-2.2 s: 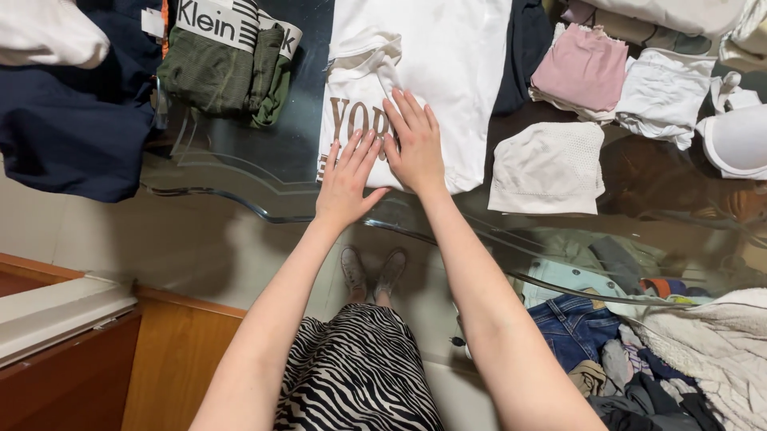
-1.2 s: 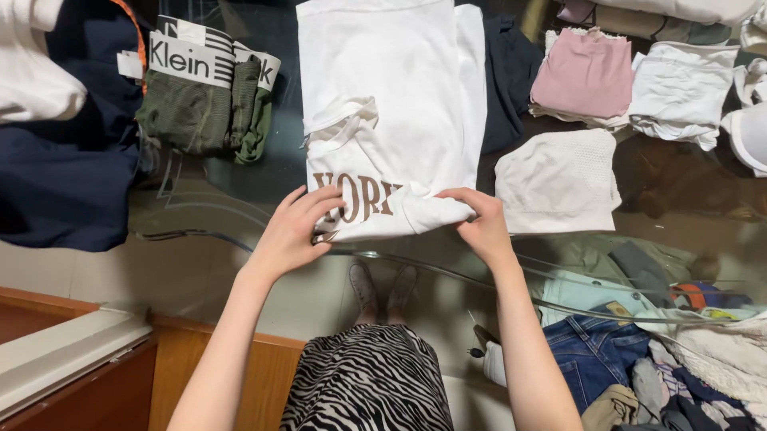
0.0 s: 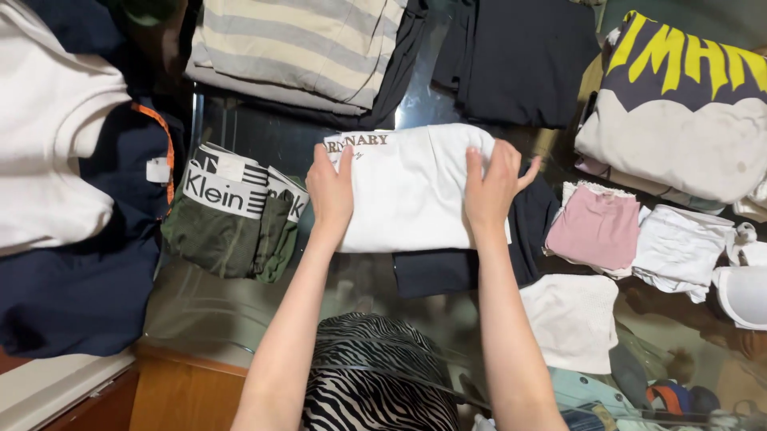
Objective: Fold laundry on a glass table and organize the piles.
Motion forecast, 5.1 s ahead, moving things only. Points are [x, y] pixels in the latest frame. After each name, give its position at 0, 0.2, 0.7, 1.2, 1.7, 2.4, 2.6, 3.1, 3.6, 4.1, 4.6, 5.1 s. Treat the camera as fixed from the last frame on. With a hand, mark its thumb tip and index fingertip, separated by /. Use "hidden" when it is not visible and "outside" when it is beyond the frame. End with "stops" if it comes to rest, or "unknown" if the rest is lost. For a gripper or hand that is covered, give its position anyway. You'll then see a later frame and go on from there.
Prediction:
white printed T-shirt: [410, 189] [411, 196] [455, 216] [455, 198] [461, 195] [455, 191] stops
left hand: [351, 154]/[333, 160] [325, 157]/[324, 167] [418, 234]/[402, 196] [437, 172]/[453, 139] [458, 198]/[462, 158] [438, 176]/[451, 149] [438, 179]/[450, 154] [441, 180]/[450, 153] [438, 190]/[446, 161] [437, 229]/[444, 192] outside outside
right hand: [470, 150]/[483, 152] [513, 164]/[509, 175] [467, 203]/[491, 165] [482, 178]/[525, 160] [458, 195]/[471, 153] [463, 166]/[491, 138] [462, 169]/[488, 143] [460, 180]/[484, 153] [486, 279]/[512, 249] [509, 336]/[550, 316] outside outside

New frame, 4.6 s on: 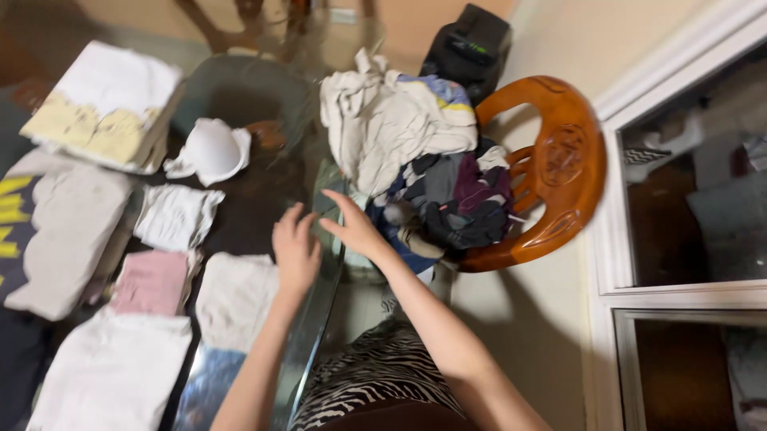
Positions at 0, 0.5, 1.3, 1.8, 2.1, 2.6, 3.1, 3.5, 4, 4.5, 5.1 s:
purple boxer briefs: [472, 192] [472, 192] [481, 142] [305, 185] [188, 322] outside outside stops
bunch of black and gray socks: [448, 201] [448, 201] [453, 172] [319, 196] [227, 281] [179, 365] [172, 369] [152, 372] [156, 390] [138, 365] [141, 404]
left hand: [314, 239]/[313, 214] [439, 236]/[441, 188] [436, 180]/[414, 160] [289, 222]/[283, 198] [205, 328]/[202, 307] [178, 419]/[164, 425] [169, 378]/[120, 422] [123, 411]/[105, 419] [96, 417]/[93, 408] [129, 376]/[75, 384] outside
right hand: [322, 223]/[324, 190] [451, 226]/[463, 182] [473, 164]/[495, 137] [333, 183]/[322, 163] [233, 271]/[216, 264] [176, 368]/[129, 327] [147, 356]/[117, 352] [113, 363]/[94, 355] [82, 382]/[33, 378] [103, 358]/[102, 358] [190, 340]/[183, 321]

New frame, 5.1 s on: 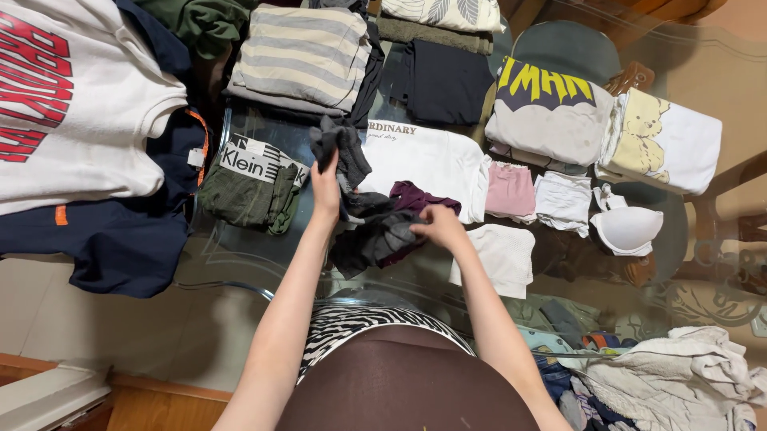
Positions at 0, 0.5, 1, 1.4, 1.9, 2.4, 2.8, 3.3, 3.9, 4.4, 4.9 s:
bunch of black and gray socks: [357, 198] [400, 193] [369, 180] [366, 180] [346, 191] [320, 202] [314, 205] [374, 185] [368, 181] [347, 164] [315, 202]
left hand: [332, 148]/[346, 147] [398, 197]/[394, 170] [368, 166]/[366, 156] [350, 183]/[343, 180] [332, 165]/[336, 159] [310, 183]/[313, 176] [301, 178]/[321, 178] [386, 201]/[382, 169] [359, 185]/[366, 169] [346, 185]/[348, 163] [298, 181]/[298, 172]
right hand: [412, 228]/[426, 219] [426, 173]/[433, 164] [409, 199]/[415, 156] [438, 168]/[437, 154] [407, 163]/[403, 128] [399, 214]/[416, 215] [406, 216]/[405, 208] [374, 202]/[382, 152] [398, 174]/[408, 149] [359, 178]/[348, 162] [393, 210]/[393, 203]

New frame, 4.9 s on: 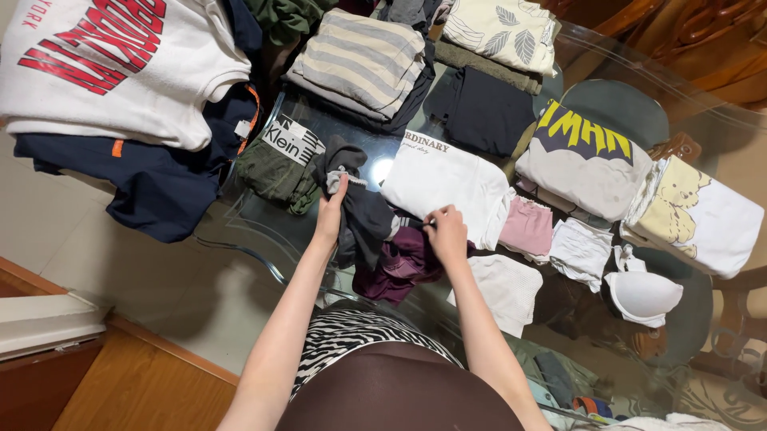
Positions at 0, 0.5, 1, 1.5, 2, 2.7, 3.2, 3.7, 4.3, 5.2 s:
purple boxer briefs: [400, 263] [400, 263] [400, 263] [400, 263] [400, 263] [400, 263] [400, 263] [386, 259] [422, 211] [402, 195]
bunch of black and gray socks: [356, 204] [356, 170] [354, 134] [391, 12] outside stops
left hand: [347, 181]/[347, 172] [362, 176]/[361, 164] [355, 115]/[369, 120] [397, 10]/[386, 5] [391, 42]/[393, 23] [380, 95]/[390, 78] [384, 166]/[390, 148] [381, 233]/[377, 219] [371, 132]/[372, 127] [350, 123]/[359, 124]
right hand: [426, 228]/[428, 221] [380, 189]/[372, 178] [341, 161]/[359, 120] [386, 32]/outside [387, 52]/[395, 34] [379, 102]/[387, 84] [411, 175]/[418, 156] [417, 256]/[425, 245] [529, 209]/[526, 193] [449, 235]/[470, 221]

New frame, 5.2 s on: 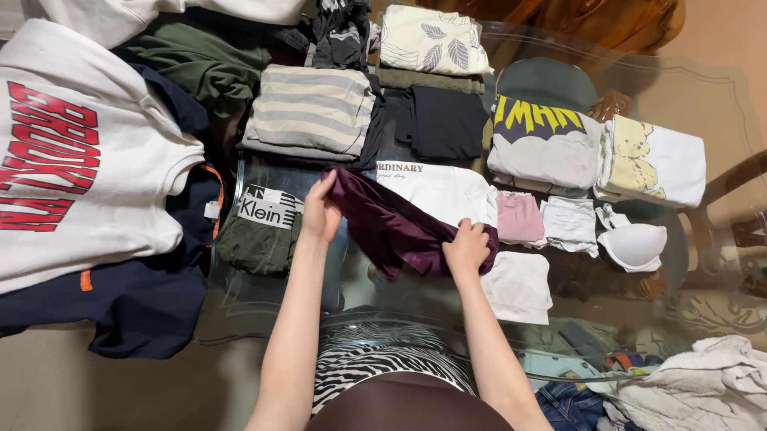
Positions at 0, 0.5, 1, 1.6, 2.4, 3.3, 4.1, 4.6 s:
purple boxer briefs: [405, 227] [427, 224] [407, 236] [415, 243] [384, 215] [396, 215] [351, 253] [336, 237]
left hand: [329, 172]/[338, 171] [359, 209]/[364, 201] [383, 228]/[376, 223] [394, 217]/[408, 229] [298, 194]/[297, 190] [295, 158]/[282, 167] [295, 176]/[291, 175] [292, 181]/[288, 181]
right hand: [447, 244]/[461, 225] [494, 204]/[478, 196] [426, 237]/[438, 231] [436, 217]/[436, 212] [455, 218]/[466, 222] [494, 193]/[508, 179] [443, 195]/[444, 186] [382, 241]/[387, 232]

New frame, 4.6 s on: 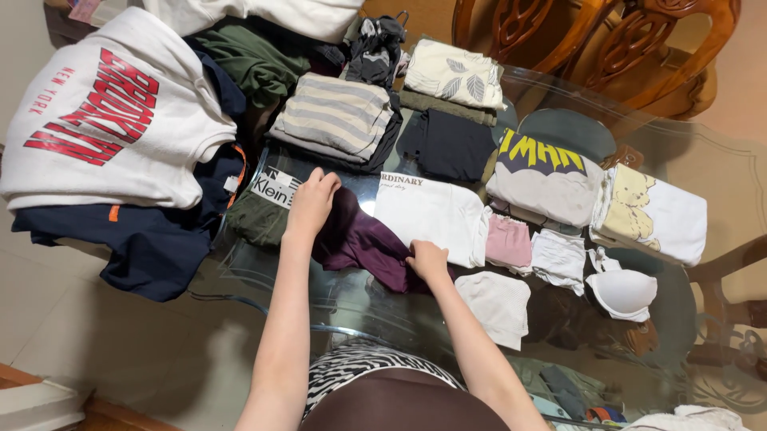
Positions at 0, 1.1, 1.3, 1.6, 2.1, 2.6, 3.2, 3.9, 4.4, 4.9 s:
purple boxer briefs: [369, 242] [414, 205] [423, 227] [413, 271] [412, 267] [410, 266] [415, 264] [393, 266] [371, 261] [367, 262]
left hand: [339, 185]/[336, 185] [292, 157]/[286, 153] [302, 154]/[298, 145] [338, 185]/[335, 179] [345, 193]/[346, 188] [470, 330]/[476, 318] [488, 342]/[478, 319] [425, 305]/[423, 303] [374, 295]/[364, 296] [319, 289]/[291, 286]
right hand: [407, 260]/[413, 252] [559, 180]/[551, 182] [576, 184]/[566, 183] [517, 216]/[514, 214] [502, 224]/[500, 223] [488, 235]/[498, 229] [500, 224]/[498, 219] [473, 210]/[471, 208] [405, 215]/[404, 201] [366, 210]/[359, 198]

